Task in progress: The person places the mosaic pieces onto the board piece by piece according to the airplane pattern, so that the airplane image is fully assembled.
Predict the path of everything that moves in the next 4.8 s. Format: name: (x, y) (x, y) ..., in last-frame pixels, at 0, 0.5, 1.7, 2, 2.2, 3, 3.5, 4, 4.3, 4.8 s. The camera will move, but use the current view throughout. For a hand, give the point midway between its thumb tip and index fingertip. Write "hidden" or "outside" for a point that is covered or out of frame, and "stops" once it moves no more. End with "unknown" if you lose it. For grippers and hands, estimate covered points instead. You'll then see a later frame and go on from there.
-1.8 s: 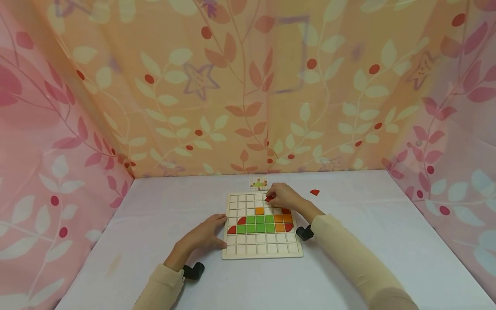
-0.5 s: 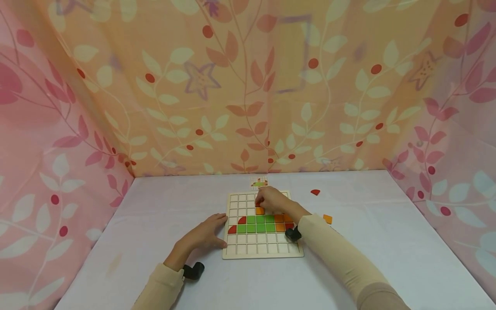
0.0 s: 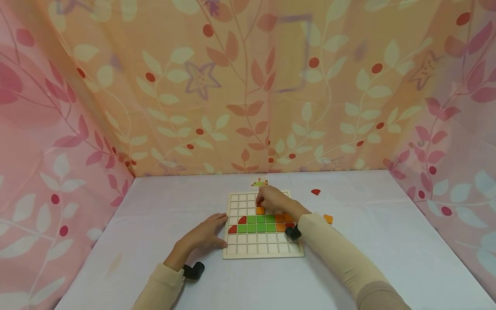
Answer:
orange square mosaic piece: (329, 220) (329, 220) (329, 220) (329, 220) (328, 219) (328, 218) (328, 219) (314, 221) (300, 224) (273, 230)
right hand: (257, 205) (260, 206) (307, 207) (319, 215) (324, 221) (326, 221) (326, 221) (311, 224) (296, 225) (268, 234)

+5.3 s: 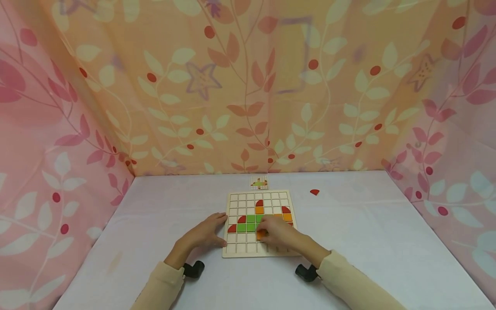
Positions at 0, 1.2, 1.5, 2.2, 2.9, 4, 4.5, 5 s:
red quarter-circle mosaic piece: (315, 192) (315, 192) hidden hidden (314, 189) (315, 192) (313, 195) (307, 200)
right hand: (257, 239) (282, 208) (302, 192) (313, 191) (312, 194) (313, 196) (310, 198) (303, 203)

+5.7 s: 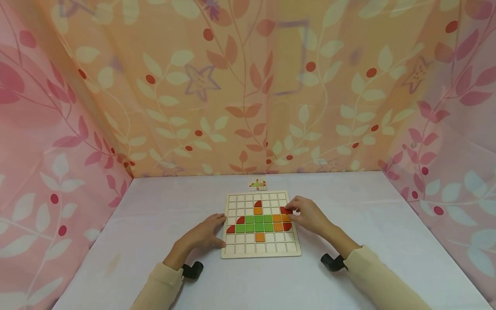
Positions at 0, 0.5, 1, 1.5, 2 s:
red quarter-circle mosaic piece: (288, 211) (277, 223) (265, 235) (261, 241) (261, 246)
right hand: (285, 214) (272, 228) (261, 241) (257, 247) (258, 251)

